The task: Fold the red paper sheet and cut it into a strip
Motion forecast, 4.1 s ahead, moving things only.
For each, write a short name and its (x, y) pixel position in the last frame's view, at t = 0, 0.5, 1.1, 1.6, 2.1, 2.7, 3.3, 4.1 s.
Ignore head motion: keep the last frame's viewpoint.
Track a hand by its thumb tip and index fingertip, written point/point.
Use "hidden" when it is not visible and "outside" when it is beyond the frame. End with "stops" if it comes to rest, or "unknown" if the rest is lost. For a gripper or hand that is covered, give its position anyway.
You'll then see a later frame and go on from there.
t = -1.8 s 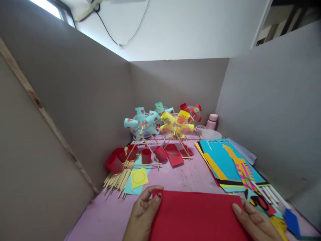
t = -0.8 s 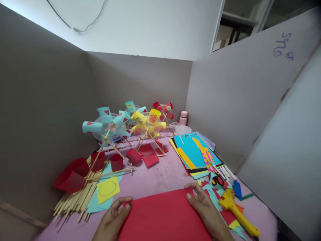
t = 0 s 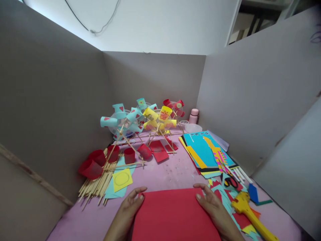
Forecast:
large red paper sheet: (174, 216) (173, 218) (172, 226) (173, 226) (175, 228) (169, 230) (169, 234) (172, 237)
left hand: (148, 193)/(145, 190) (145, 194)/(145, 194) (145, 204)/(148, 208) (143, 207)/(149, 206) (162, 216)/(166, 220) (167, 240)/(166, 210) outside/(165, 211) outside/(173, 219)
right hand: (198, 192)/(195, 188) (196, 193)/(194, 189) (190, 204)/(194, 209) (193, 207)/(196, 208) (193, 206)/(195, 210) (172, 230)/(169, 208) outside/(171, 209) (178, 238)/(185, 207)

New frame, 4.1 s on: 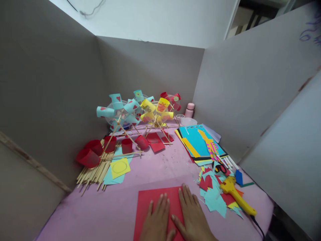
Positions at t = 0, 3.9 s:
large red paper sheet: (167, 216) (164, 202)
right hand: (172, 216)/(179, 191) (180, 215)/(174, 203)

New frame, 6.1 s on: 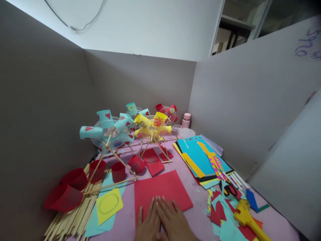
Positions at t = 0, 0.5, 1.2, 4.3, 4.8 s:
large red paper sheet: (160, 195) (161, 196) (158, 205) (174, 200) (159, 208)
left hand: (162, 223)/(166, 202) (151, 224)/(159, 209) (138, 234)/(156, 220) unknown
right hand: (160, 228)/(158, 201) (175, 223)/(175, 199) (198, 204)/(186, 202) (181, 199)/(175, 201) (185, 205)/(172, 207)

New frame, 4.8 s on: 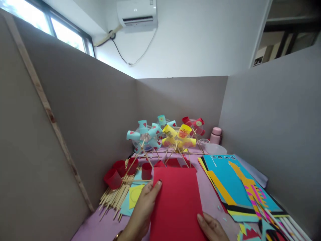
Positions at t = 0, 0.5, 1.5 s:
large red paper sheet: (177, 204) (194, 209) (195, 210)
left hand: (164, 178)/(168, 179) (178, 203)/(186, 204) (174, 206)/(181, 202)
right hand: (201, 213)/(189, 212) (198, 212)/(194, 206) (217, 206)/(213, 189)

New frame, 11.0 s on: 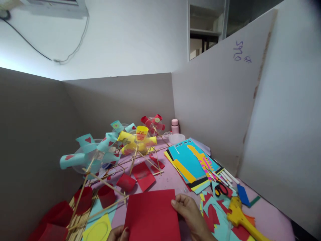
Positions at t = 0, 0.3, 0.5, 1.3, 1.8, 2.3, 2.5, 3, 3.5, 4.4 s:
large red paper sheet: (152, 218) (154, 218) (157, 219) (157, 232) (158, 227) outside outside (162, 221) (166, 219) (166, 218)
right hand: (172, 200)/(175, 207) (175, 194)/(177, 203) (176, 193)/(180, 203) (166, 221)/(161, 221) (166, 216)/(161, 214) outside outside (172, 205)/(168, 197) (174, 204)/(171, 194) (174, 202)/(173, 190)

